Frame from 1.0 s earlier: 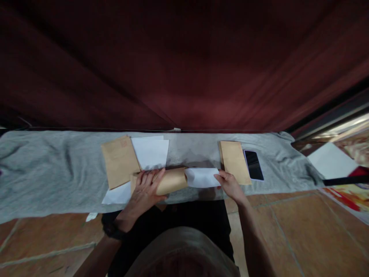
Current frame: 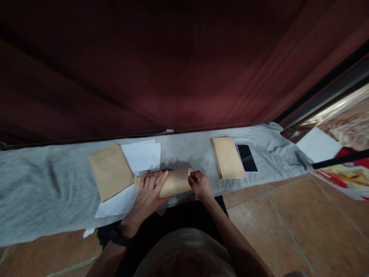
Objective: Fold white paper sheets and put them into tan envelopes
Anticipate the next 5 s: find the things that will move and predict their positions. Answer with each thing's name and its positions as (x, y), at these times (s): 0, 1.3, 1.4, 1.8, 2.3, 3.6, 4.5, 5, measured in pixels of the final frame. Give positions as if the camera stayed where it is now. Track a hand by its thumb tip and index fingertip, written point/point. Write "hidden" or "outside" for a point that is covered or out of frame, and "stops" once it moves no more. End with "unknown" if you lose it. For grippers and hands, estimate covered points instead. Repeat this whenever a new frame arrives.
tan envelope: (167, 183) (181, 157) (184, 157) (186, 160) (183, 162) stops
left hand: (168, 194)/(167, 172) (168, 173)/(158, 161) (175, 173)/(172, 169) (186, 178)/(182, 173) (176, 179)/(173, 167) (168, 189)/(178, 182) (189, 152)/(194, 145) (192, 163)/(197, 155)
right hand: (190, 178)/(188, 179) (197, 174)/(197, 173) (196, 175)/(197, 174) (194, 178)/(196, 178) (197, 182)/(197, 177) (190, 185)/(187, 175) stops

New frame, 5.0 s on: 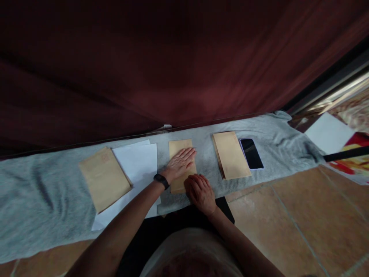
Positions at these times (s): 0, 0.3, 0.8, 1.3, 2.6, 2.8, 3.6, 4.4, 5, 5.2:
left hand: (192, 163)/(196, 154) (193, 175)/(198, 163) (194, 199)/(197, 188) (195, 205)/(199, 187) (195, 206)/(197, 189) (195, 206)/(198, 188) (195, 204)/(195, 191) (181, 203)/(184, 190) (175, 196)/(178, 193) (175, 195)/(178, 195)
right hand: (191, 190)/(186, 180) (193, 190)/(188, 187) (188, 179)/(182, 172) (179, 159)/(174, 151) (175, 161)/(171, 153) (176, 155)/(173, 145) (177, 178)/(170, 170) (190, 201)/(184, 188) (193, 193)/(189, 191) (193, 190)/(191, 189)

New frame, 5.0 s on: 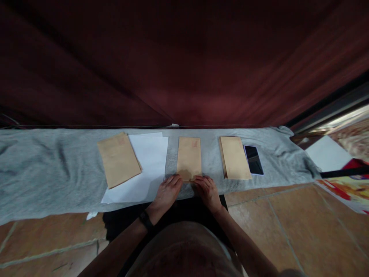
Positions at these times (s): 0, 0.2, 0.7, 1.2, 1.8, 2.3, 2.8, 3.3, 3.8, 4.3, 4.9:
left hand: (179, 185)/(183, 184) (179, 185)/(182, 185) (181, 179)/(181, 181) (180, 178)/(181, 180) (180, 179)/(182, 180) (179, 180)/(182, 180) (203, 184)/(205, 172) (196, 159)/(198, 150) (193, 153)/(196, 145) (197, 175)/(199, 164) (197, 192)/(196, 174)
right hand: (197, 185)/(193, 182) (197, 183)/(195, 181) (197, 180)/(196, 181) (198, 179)/(196, 179) (183, 194)/(180, 181) (195, 191)/(190, 179) (197, 191)/(192, 181) (196, 190)/(192, 179) (196, 190)/(192, 179) (197, 190)/(193, 179) (199, 184)/(195, 174)

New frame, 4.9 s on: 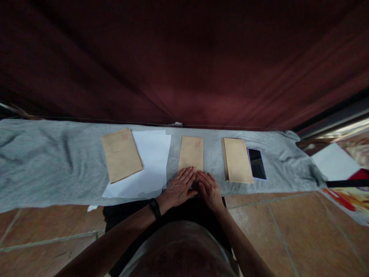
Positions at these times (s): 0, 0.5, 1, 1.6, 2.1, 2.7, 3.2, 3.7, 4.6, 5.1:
tan envelope: (191, 157) (191, 157) (191, 157) (191, 157) (191, 157) (191, 157) (191, 157) (191, 158) (204, 157) (194, 158)
left hand: (197, 193)/(197, 174) (197, 193)/(200, 177) (197, 193)/(201, 178) (196, 194)/(198, 178) (191, 194)/(193, 176) (189, 193)/(184, 173) (185, 191)/(182, 174) (182, 177)/(179, 163) (198, 178)/(195, 172) (190, 177)/(189, 169)
right hand: (200, 185)/(196, 174) (198, 156)/(198, 146) (198, 160)/(197, 149) (197, 184)/(195, 170) (191, 195)/(192, 178) (198, 192)/(198, 178) (188, 195)/(189, 180) (191, 190)/(189, 178) (212, 172)/(201, 168) (197, 179)/(193, 185)

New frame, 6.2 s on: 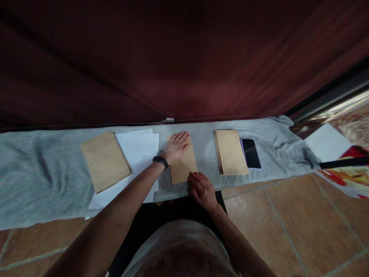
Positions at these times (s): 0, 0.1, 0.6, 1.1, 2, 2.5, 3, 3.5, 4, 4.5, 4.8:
left hand: (188, 145)/(190, 136) (188, 146)/(190, 137) (192, 160)/(195, 150) (194, 174)/(197, 163) (193, 193)/(199, 183) (194, 194)/(197, 184) (193, 197)/(199, 180) (194, 196)/(198, 180) (194, 193)/(196, 183) (189, 189)/(193, 183) (189, 169)/(192, 161)
right hand: (194, 187)/(187, 178) (194, 187)/(187, 178) (194, 187)/(187, 178) (197, 188)/(189, 183) (196, 179)/(189, 175) (185, 168)/(180, 159) (184, 149)/(184, 139) (186, 155)/(185, 143) (191, 173)/(188, 160) (193, 189)/(189, 175) (194, 190)/(189, 178)

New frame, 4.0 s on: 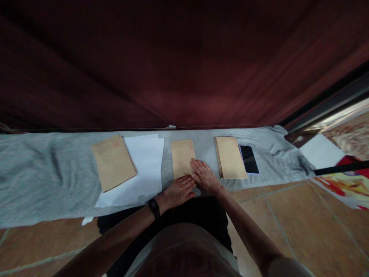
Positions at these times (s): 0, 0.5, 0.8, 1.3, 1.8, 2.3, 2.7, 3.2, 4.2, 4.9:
left hand: (196, 195)/(197, 186) (191, 190)/(194, 186) (191, 172)/(194, 165) (193, 154)/(193, 145) (194, 163)/(197, 154) (197, 175)/(200, 165) (196, 182)/(201, 171) (188, 198)/(192, 183) (181, 200)/(186, 185) (180, 188)/(183, 177)
right hand: (193, 176)/(190, 163) (195, 191)/(191, 177) (195, 192)/(191, 181) (196, 190)/(191, 181) (197, 189)/(191, 182) (199, 188)/(193, 184) (201, 187)/(195, 184) (197, 188)/(192, 181) (184, 197)/(184, 183) (189, 195)/(186, 182)

